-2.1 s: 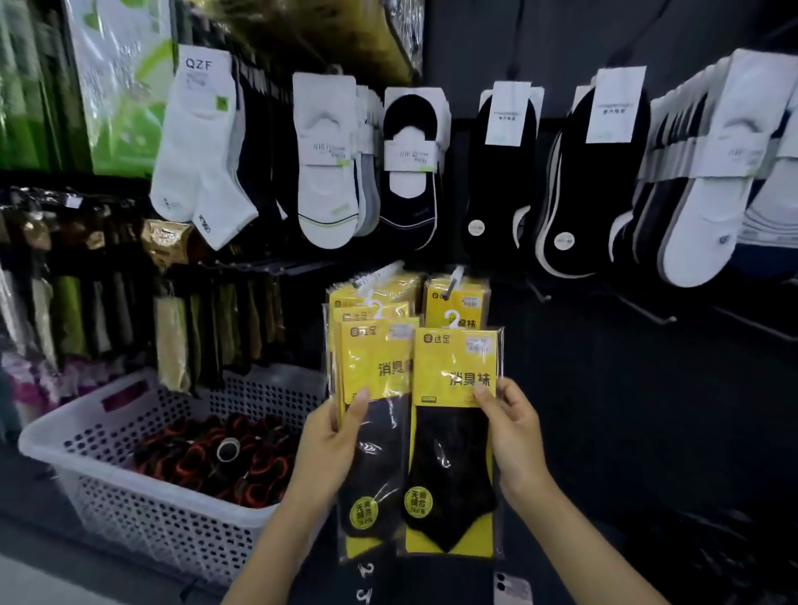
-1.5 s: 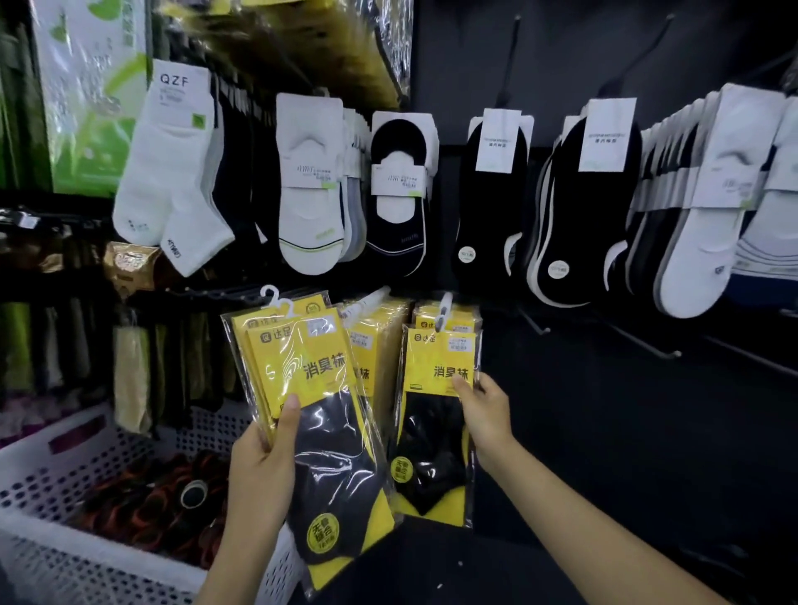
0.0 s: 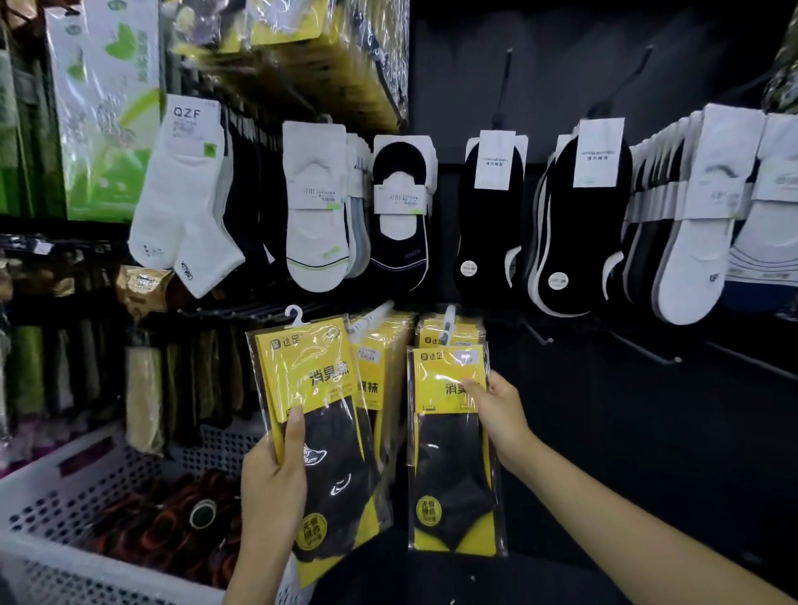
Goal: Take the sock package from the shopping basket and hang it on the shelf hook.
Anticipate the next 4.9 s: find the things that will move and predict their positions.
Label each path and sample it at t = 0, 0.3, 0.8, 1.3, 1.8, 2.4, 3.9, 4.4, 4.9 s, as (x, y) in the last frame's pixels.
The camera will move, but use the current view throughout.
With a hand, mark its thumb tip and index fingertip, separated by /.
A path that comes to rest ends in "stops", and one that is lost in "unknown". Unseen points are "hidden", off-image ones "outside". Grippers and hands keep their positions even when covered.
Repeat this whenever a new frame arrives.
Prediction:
yellow pack of black socks: (454, 449) (446, 404) (468, 392) hidden hidden hidden hidden hidden hidden
yellow pack of black socks: (322, 443) (344, 448) (406, 476) (453, 455) (441, 412) (440, 392) stops
left hand: (298, 410)/(282, 470) (318, 415)/(304, 471) (392, 437)/(385, 477) (423, 416)/(412, 390) (435, 395)/(409, 376) outside outside outside outside
right hand: (463, 378)/(454, 371) (464, 384)/(469, 396) (434, 410)/(424, 409) (473, 388)/(468, 390) (467, 397)/(466, 403) outside outside outside outside

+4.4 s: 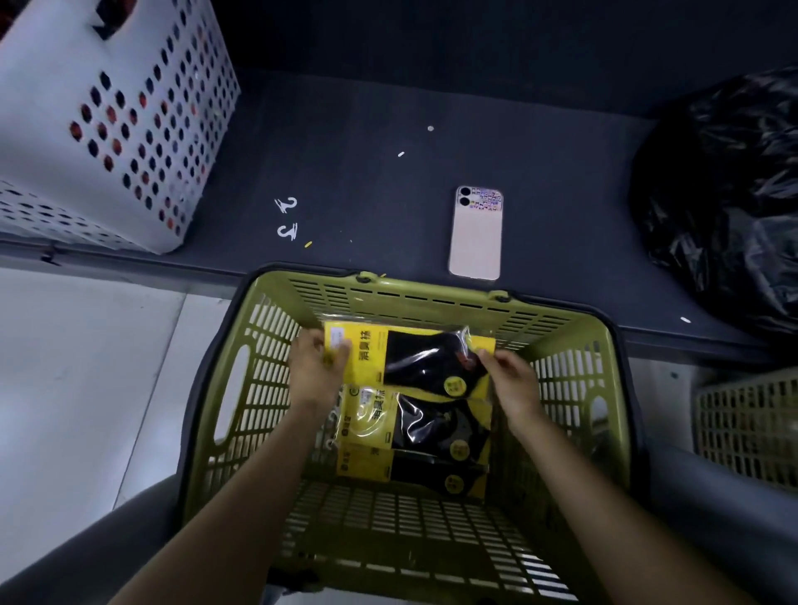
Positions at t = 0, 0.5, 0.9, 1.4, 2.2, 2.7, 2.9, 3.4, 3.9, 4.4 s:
yellow pack of black socks with red motif: (409, 359) (419, 428) (415, 455) (434, 386) hidden hidden hidden hidden hidden hidden
left hand: (346, 340)/(331, 338) (362, 414)/(350, 412) (359, 442)/(349, 440) (350, 345)/(302, 348) unknown
right hand: (479, 352)/(479, 360) (457, 439)/(484, 420) (459, 459)/(465, 446) (503, 400)/(488, 374) unknown

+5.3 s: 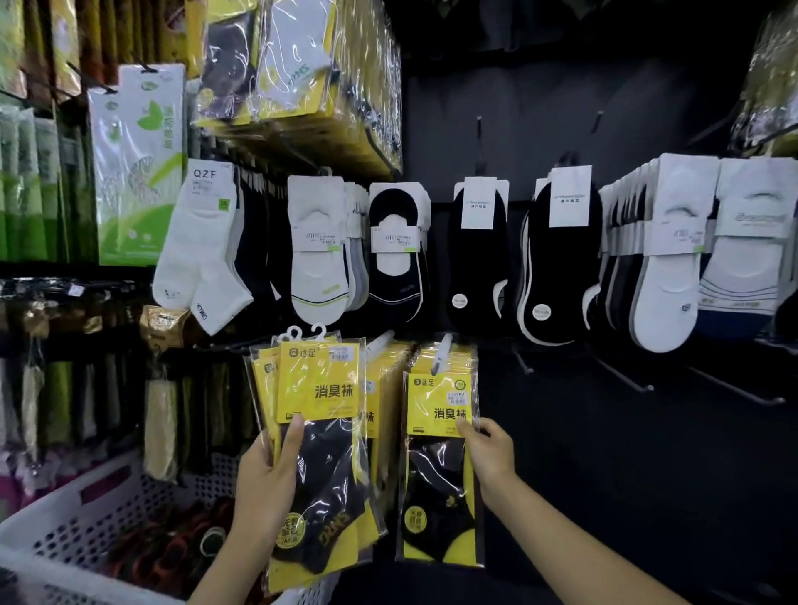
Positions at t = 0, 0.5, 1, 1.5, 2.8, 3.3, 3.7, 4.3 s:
yellow pack of black socks with gold motif: (440, 464) (439, 443) hidden hidden hidden hidden hidden hidden
yellow pack of black socks with gold lettering: (322, 455) (356, 480) (441, 508) (448, 480) (418, 404) hidden hidden hidden
yellow pack of black socks: (266, 405) (303, 432) (371, 511) (331, 469) (461, 498) (441, 462) (462, 446) hidden
yellow pack of white socks: hidden hidden hidden hidden (347, 457) (335, 460) (401, 495) (454, 485)
left hand: (301, 418)/(283, 465) (334, 440)/(328, 478) (364, 447)/(380, 471) (302, 414)/(288, 462) (326, 418)/(311, 464) (314, 417)/(297, 463) (384, 444)/(376, 492) (423, 441)/(412, 420)
right hand: (457, 419)/(455, 429) (447, 429)/(445, 434) (444, 438)/(447, 431) (457, 421)/(452, 421) (479, 423)/(469, 425) (458, 418)/(463, 427) (459, 429)/(444, 438) (458, 418)/(452, 425)

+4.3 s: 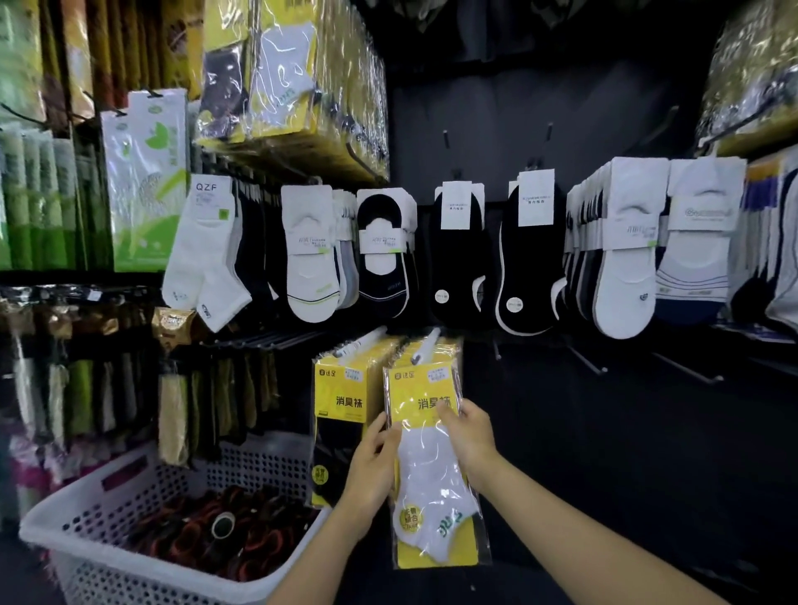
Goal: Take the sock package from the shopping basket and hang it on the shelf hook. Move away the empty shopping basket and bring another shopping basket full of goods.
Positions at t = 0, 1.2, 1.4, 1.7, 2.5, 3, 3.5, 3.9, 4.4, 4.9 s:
yellow pack of white socks: (433, 462) (420, 401) stops
left hand: (401, 421)/(393, 404) outside outside outside outside outside outside outside outside outside
right hand: (436, 402)/(430, 408) outside outside outside outside outside outside outside outside outside

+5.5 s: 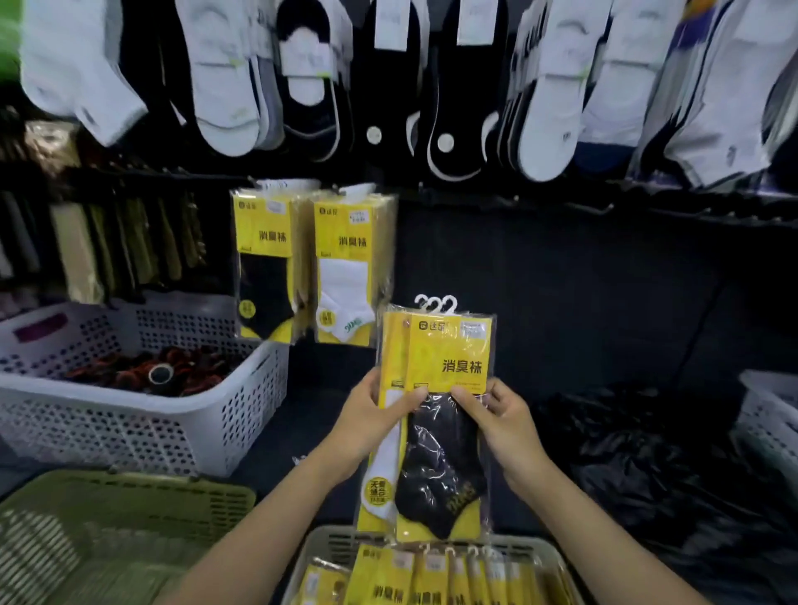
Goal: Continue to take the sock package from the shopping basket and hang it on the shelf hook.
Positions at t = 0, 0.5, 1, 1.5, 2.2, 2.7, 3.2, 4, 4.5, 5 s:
yellow pack of black socks with gold lettering: (444, 427) (434, 293) (411, 261) (368, 186) (368, 186) hidden hidden hidden hidden hidden
yellow pack of white socks: (383, 449) (313, 337) (322, 340) (340, 350) (429, 335) (426, 285) (423, 272) (416, 225) hidden hidden
yellow pack of white socks: hidden hidden hidden hidden (325, 354) (308, 337) (315, 344) (401, 342) (426, 281) (418, 276)
yellow pack of black socks with red lettering: hidden hidden hidden hidden hidden hidden (284, 309) (344, 360) (336, 360) (342, 364)
left hand: (426, 389)/(416, 373) (289, 277)/(303, 303) (290, 286)/(311, 301) (314, 292)/(331, 297) (298, 298)/(316, 306) (282, 293)/(297, 304) (296, 295)/(309, 301) (306, 295)/(314, 298) (288, 291)/(297, 288) (296, 294)/(308, 293)
right hand: (452, 393)/(456, 394) (453, 262)/(446, 263) (431, 249)/(441, 269) (406, 276)/(408, 280) (448, 278)/(443, 279) (437, 238)/(434, 241) (444, 269)/(456, 277) (424, 289)/(421, 291) (450, 233)/(445, 234) (443, 252)/(446, 261)

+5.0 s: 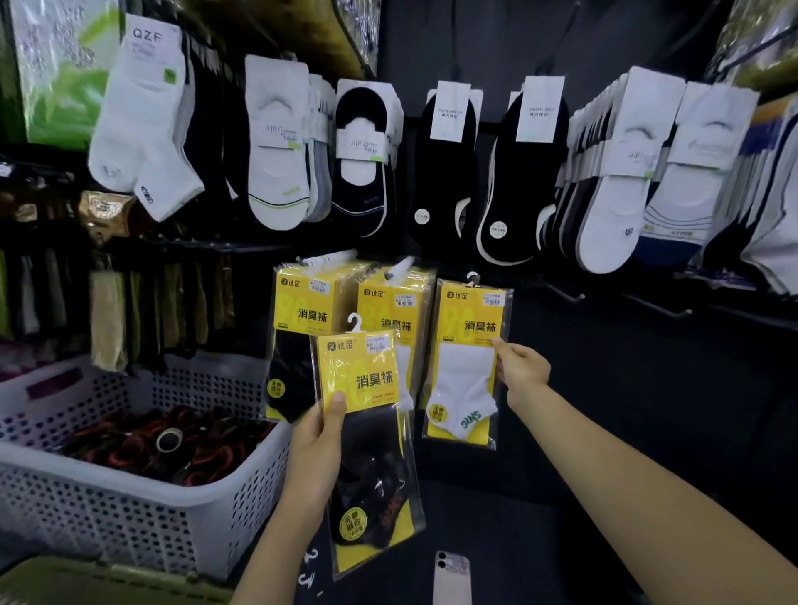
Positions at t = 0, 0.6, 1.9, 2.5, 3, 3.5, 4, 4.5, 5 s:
yellow pack of black socks with red lettering: (369, 449) (406, 455) (453, 334) (453, 334) (453, 334) (453, 334) hidden hidden hidden
yellow pack of black socks: hidden hidden outside outside outside (513, 472) (473, 381) (462, 351) (484, 300)
yellow pack of black socks with red lettering: hidden hidden hidden hidden outside (423, 455) (350, 327) (371, 315) (421, 392)
yellow pack of socks: hidden hidden hidden hidden hidden hidden (310, 282) (322, 277) (381, 336)
left hand: (341, 391)/(355, 392) (392, 404)/(404, 402) outside/(413, 598) outside outside/(465, 602) (421, 399)/(430, 406) (325, 285)/(339, 315) (338, 276)/(343, 275) (411, 344)/(399, 334)
right hand: (491, 339)/(493, 348) (439, 420)/(430, 430) outside outside outside/(528, 588) (524, 403)/(521, 407) (493, 334)/(492, 333) (490, 339)/(496, 350) (466, 320)/(452, 323)

